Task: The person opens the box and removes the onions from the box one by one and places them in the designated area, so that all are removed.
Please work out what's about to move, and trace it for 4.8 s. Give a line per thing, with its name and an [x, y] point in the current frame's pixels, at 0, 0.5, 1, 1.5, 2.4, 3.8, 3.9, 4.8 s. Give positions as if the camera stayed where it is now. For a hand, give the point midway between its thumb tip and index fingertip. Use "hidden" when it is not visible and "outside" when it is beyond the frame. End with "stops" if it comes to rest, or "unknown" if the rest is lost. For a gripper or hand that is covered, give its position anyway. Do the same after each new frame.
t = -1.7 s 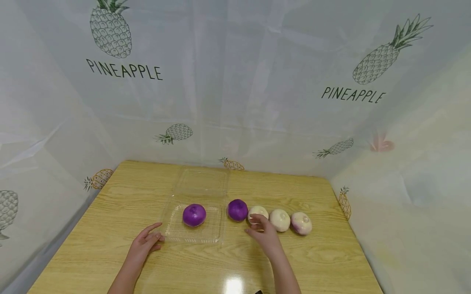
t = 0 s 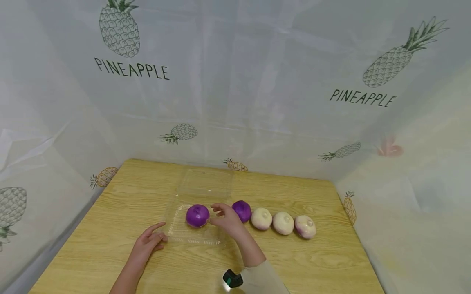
right hand: [209, 216] [205, 210] [198, 210] [197, 212] [194, 218] [193, 221] [192, 222] [197, 219]

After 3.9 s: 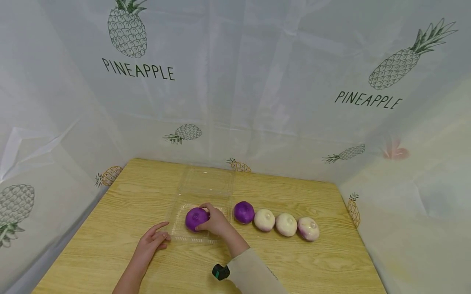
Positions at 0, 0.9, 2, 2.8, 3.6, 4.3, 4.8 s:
purple onion: [197, 219] [202, 217] [228, 215] [250, 216] [266, 221] [289, 220] [306, 223]
right hand: [196, 222] [201, 219] [229, 215] [254, 216] [271, 223] [295, 223] [315, 227]

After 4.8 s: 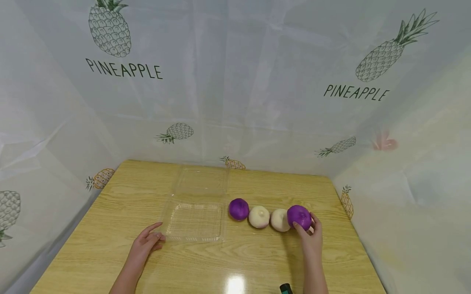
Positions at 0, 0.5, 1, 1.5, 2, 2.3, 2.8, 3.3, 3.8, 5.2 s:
purple onion: [299, 217] [313, 221] [325, 222] [329, 223] [326, 224] [327, 226] [326, 225] stops
right hand: [308, 221] [322, 223] [334, 225] [338, 226] stops

